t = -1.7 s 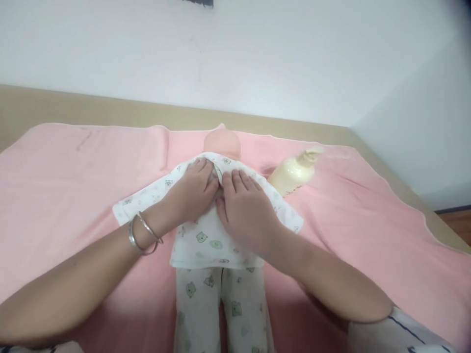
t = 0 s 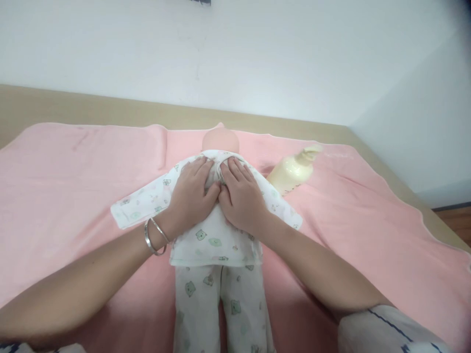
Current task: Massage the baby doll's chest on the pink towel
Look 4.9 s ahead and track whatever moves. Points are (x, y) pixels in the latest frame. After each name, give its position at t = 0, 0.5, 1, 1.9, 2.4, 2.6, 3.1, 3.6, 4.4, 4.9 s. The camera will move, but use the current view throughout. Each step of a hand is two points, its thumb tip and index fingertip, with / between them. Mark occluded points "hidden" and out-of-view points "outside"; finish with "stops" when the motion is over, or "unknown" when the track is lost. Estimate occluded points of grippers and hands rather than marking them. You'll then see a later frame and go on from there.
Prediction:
left hand: (216, 181)/(212, 162) (220, 192)/(223, 178) (212, 172)/(215, 176) (210, 175)/(218, 179) (210, 176)/(210, 161) (210, 177)/(210, 161) (214, 188)/(218, 171) (215, 191)/(221, 183) (216, 186)/(216, 170) (215, 193)/(219, 181)
right hand: (222, 186)/(220, 166) (227, 178)/(230, 160) (221, 195)/(225, 175) (217, 196)/(220, 175) (221, 183)/(223, 162) unknown

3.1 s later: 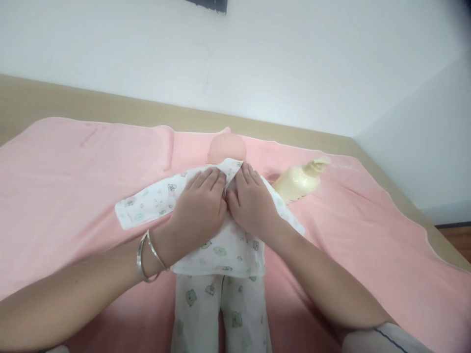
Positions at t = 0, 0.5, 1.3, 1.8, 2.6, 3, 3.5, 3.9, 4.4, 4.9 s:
left hand: (221, 194)/(225, 176) (222, 197)/(227, 188) (223, 191)/(222, 175) (221, 199)/(225, 186) (222, 202)/(228, 189) (219, 181)/(220, 176) (219, 181)/(217, 166) (220, 180)/(217, 165) (227, 193)/(223, 171) (219, 176)/(216, 166)
right hand: (230, 189)/(237, 168) (229, 193)/(234, 173) (229, 196)/(233, 175) (230, 192)/(234, 173) (232, 186)/(235, 170) (224, 201)/(230, 176) (225, 190)/(230, 167) (227, 187)/(236, 165) (237, 176)/(241, 163) (224, 201)/(228, 179)

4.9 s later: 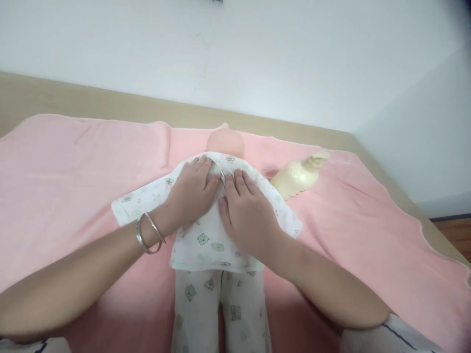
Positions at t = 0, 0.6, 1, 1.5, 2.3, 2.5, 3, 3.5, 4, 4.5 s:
left hand: (217, 172)/(214, 163) (217, 184)/(223, 172) (220, 185)/(216, 171) (220, 201)/(226, 185) (223, 187)/(222, 168) (223, 185)/(222, 167) (225, 189)/(227, 177) (224, 195)/(229, 185) (223, 189)/(215, 164) (227, 200)/(226, 184)
right hand: (222, 198)/(226, 175) (228, 189)/(236, 166) (225, 198)/(229, 175) (231, 185)/(232, 168) (231, 187)/(229, 169) (232, 183)/(230, 162) (230, 183)/(228, 164) (228, 195)/(227, 174) (230, 202)/(231, 183) (235, 183)/(228, 178)

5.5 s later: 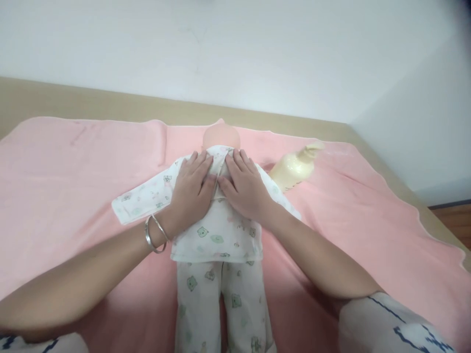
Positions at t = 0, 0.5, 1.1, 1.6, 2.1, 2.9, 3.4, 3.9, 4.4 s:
right hand: (220, 176)/(226, 155) (219, 184)/(215, 164) (223, 186)/(212, 162) (225, 187)/(214, 161) (219, 189)/(208, 176) (217, 192)/(205, 183) (236, 196)/(207, 175) (309, 117)/(301, 102) (285, 128)/(287, 154)

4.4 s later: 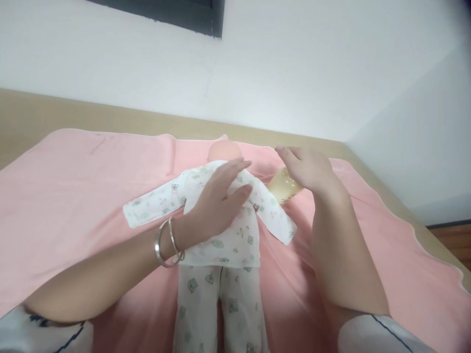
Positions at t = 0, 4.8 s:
left hand: (246, 183)/(249, 163) (265, 144)/(284, 158)

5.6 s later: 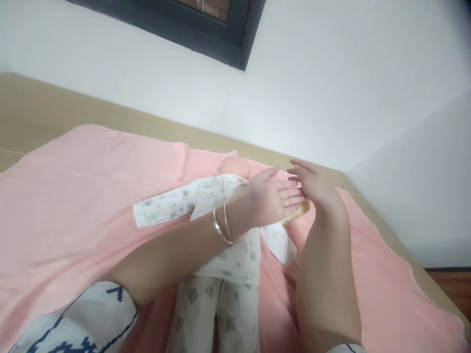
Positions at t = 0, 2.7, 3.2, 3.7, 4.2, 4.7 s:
left hand: (282, 168)/(298, 185) (264, 192)/(267, 163) unknown
right hand: (294, 167)/(290, 161) (202, 272)/(193, 203) unknown

